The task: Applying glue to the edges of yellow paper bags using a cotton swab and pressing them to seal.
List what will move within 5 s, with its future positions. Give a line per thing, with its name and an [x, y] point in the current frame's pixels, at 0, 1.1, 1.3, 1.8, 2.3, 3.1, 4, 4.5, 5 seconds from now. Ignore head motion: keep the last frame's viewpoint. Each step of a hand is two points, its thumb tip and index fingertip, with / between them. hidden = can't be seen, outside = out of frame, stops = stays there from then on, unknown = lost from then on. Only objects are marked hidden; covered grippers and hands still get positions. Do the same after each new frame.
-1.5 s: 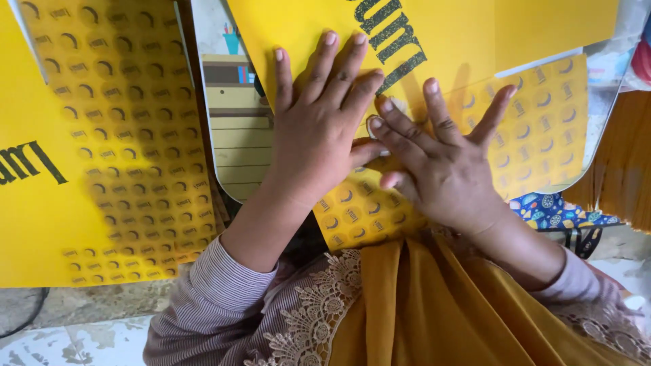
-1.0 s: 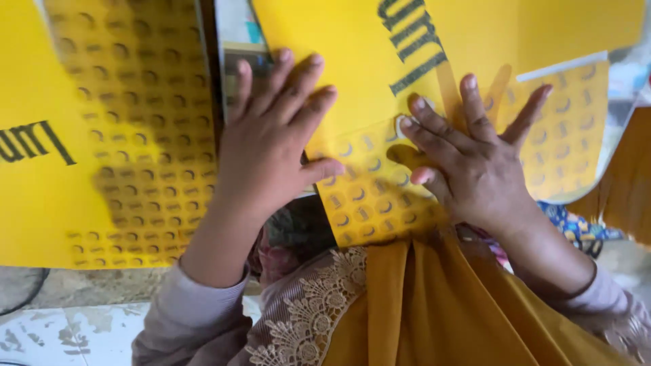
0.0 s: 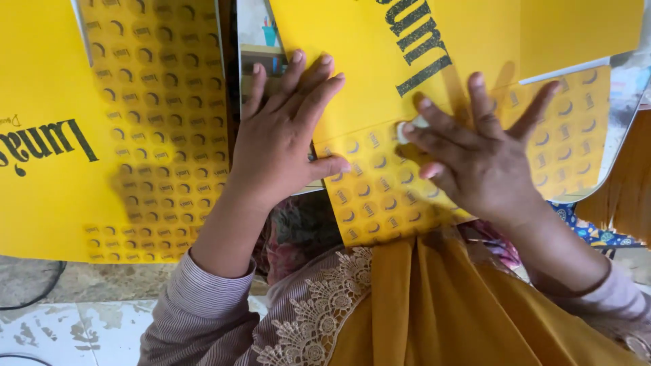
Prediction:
yellow Luna's paper bag: [448, 66] [464, 80] [469, 76] [478, 78] [508, 112] outside outside [646, 353] [589, 340]
small white tissue wad: [410, 130] [336, 149] [396, 135] [558, 95] [630, 159] outside outside outside outside
left hand: [345, 167]/[336, 78] [329, 163]/[332, 75] [345, 175]/[327, 71] [351, 170]/[323, 66] [355, 185]/[313, 119] outside/[411, 281] outside/[348, 311] [349, 355]/[295, 279] [306, 328]/[259, 262]
right hand: [415, 169]/[401, 121] [341, 194]/[330, 143] [385, 184]/[384, 136] [539, 129]/[546, 101] [583, 171]/[639, 160] outside outside outside outside

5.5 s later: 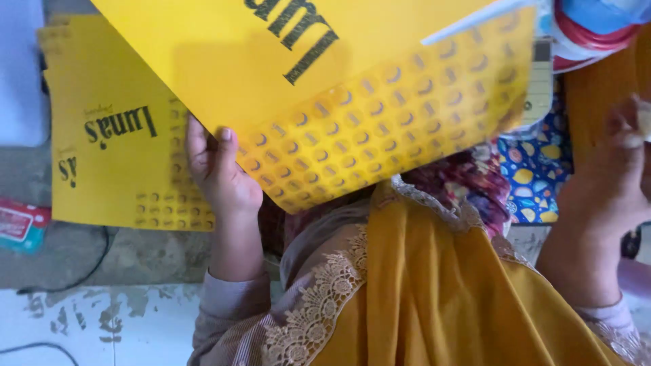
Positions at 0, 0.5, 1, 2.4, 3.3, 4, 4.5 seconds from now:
yellow Luna's paper bag: [341, 56] [155, 133] [175, 130] stops
yellow Luna's paper bag: hidden hidden outside outside outside [373, 40] [377, 49]
small white tissue wad: [643, 120] hidden hidden [606, 247] hidden hidden [500, 71]
left hand: [228, 131]/[199, 99] [173, 185]/[146, 198] [220, 143]/[171, 137] outside [419, 157]/[434, 138] [289, 58]/[233, 15] [288, 64]/[242, 27]
right hand: [617, 125]/[634, 109] [537, 104]/[533, 103] [506, 130]/[523, 100] [625, 225]/[648, 238] [498, 108]/[513, 106] [521, 90]/[539, 75] [515, 69]/[527, 45]

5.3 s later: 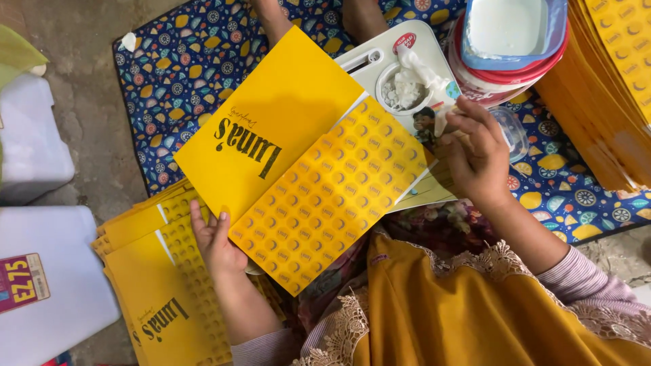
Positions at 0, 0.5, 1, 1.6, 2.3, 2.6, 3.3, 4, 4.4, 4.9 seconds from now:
yellow Luna's paper bag: [300, 163] [299, 158] [298, 159] [300, 160] [301, 163] [301, 163] [295, 162] [293, 149] stops
small white tissue wad: [441, 120] [436, 120] [427, 132] [439, 106] stops
cotton swab: hidden hidden hidden hidden hidden hidden hidden [509, 143] [494, 151] [574, 84]
left hand: [221, 215]/[192, 204] [233, 210]/[203, 193] [235, 212]/[213, 194] [232, 212]/[213, 195] [235, 211]/[213, 194] [235, 213]/[215, 196] [172, 204]/[173, 188] [230, 209]/[212, 194] stops
right hand: [448, 133]/[451, 115] [444, 131]/[445, 115] [437, 130]/[431, 117] [456, 137]/[447, 117] [452, 144]/[446, 111] [454, 145]/[479, 95] [368, 227]/[358, 196] [558, 130]/[551, 127] [519, 167]/[514, 167] [597, 100]/[597, 105]

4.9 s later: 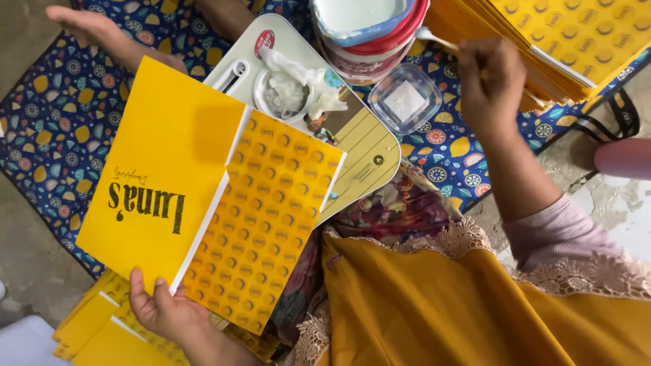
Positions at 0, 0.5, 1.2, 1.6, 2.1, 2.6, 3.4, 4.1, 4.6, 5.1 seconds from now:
yellow Luna's paper bag: [209, 193] [211, 201] [208, 205] [207, 208] [206, 205] [210, 204] [207, 199] [157, 265] [163, 261] [166, 257]
cotton swab: [440, 41] [347, 8] [346, 22] outside outside [356, 9] [300, 182] [222, 285] [224, 253] [221, 299]
left hand: [161, 283]/[136, 275] [161, 287]/[135, 282] [157, 287]/[135, 281] [156, 288]/[133, 282] [156, 288]/[134, 282] [161, 286]/[137, 280] [161, 276]/[159, 253] [169, 310]/[156, 283] [172, 309]/[160, 282] [174, 307]/[157, 283]
right hand: [467, 49]/[468, 55] outside [372, 9]/[368, 16] outside outside [392, 2]/[389, 2] [331, 187]/[322, 184] [239, 276]/[235, 273] [247, 248]/[245, 244] [238, 297]/[233, 295]

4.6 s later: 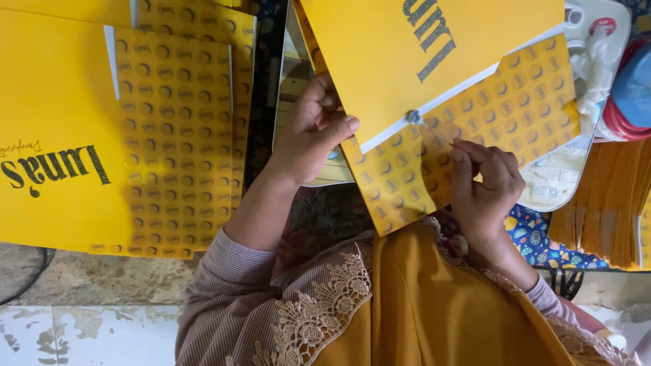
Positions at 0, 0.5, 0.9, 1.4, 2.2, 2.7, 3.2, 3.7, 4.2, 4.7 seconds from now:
yellow Luna's paper bag: [437, 79] [444, 80] [446, 79] [450, 76] [445, 76] [444, 75] [447, 72] stops
cotton swab: [432, 130] [383, 162] [425, 140] [384, 170] [444, 120] [418, 141] [454, 113] [492, 94] [419, 147] [481, 99]
left hand: [361, 125]/[355, 84] [363, 125]/[355, 82] [365, 122]/[356, 81] [362, 120]/[353, 80] [354, 119]/[347, 84] [351, 123]/[346, 92] [352, 125]/[347, 96] [348, 123]/[352, 90] [345, 125]/[341, 99] [350, 125]/[344, 101]
right hand: [460, 148]/[458, 143] [411, 177]/[408, 171] [450, 159]/[450, 152] [416, 185]/[411, 182] [469, 136]/[467, 134] [442, 159]/[450, 176] [482, 127]/[479, 130] [514, 115]/[512, 114] [448, 162]/[444, 171] [505, 116]/[506, 122]

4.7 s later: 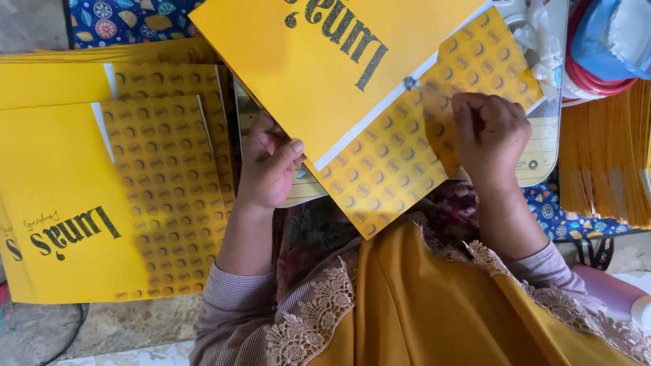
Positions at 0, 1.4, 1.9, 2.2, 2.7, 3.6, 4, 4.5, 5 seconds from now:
cotton swab: [430, 91] [448, 74] [409, 109] [425, 99] [444, 76] [378, 140] [368, 148] [353, 160] [355, 175]
left hand: [302, 145]/[293, 124] [294, 142]/[286, 117] [294, 142]/[285, 116] [295, 144]/[286, 116] [296, 143]/[285, 116] [294, 143]/[286, 116] [295, 143]/[288, 117] [300, 138]/[290, 110] [301, 139]/[290, 111]
right hand: [457, 102]/[459, 107] [471, 88]/[470, 92] [433, 122]/[433, 125] [454, 107]/[453, 112] [474, 90]/[468, 91] [405, 147]/[407, 154] [394, 154]/[394, 155] [380, 163]/[379, 163] [387, 174]/[379, 173]

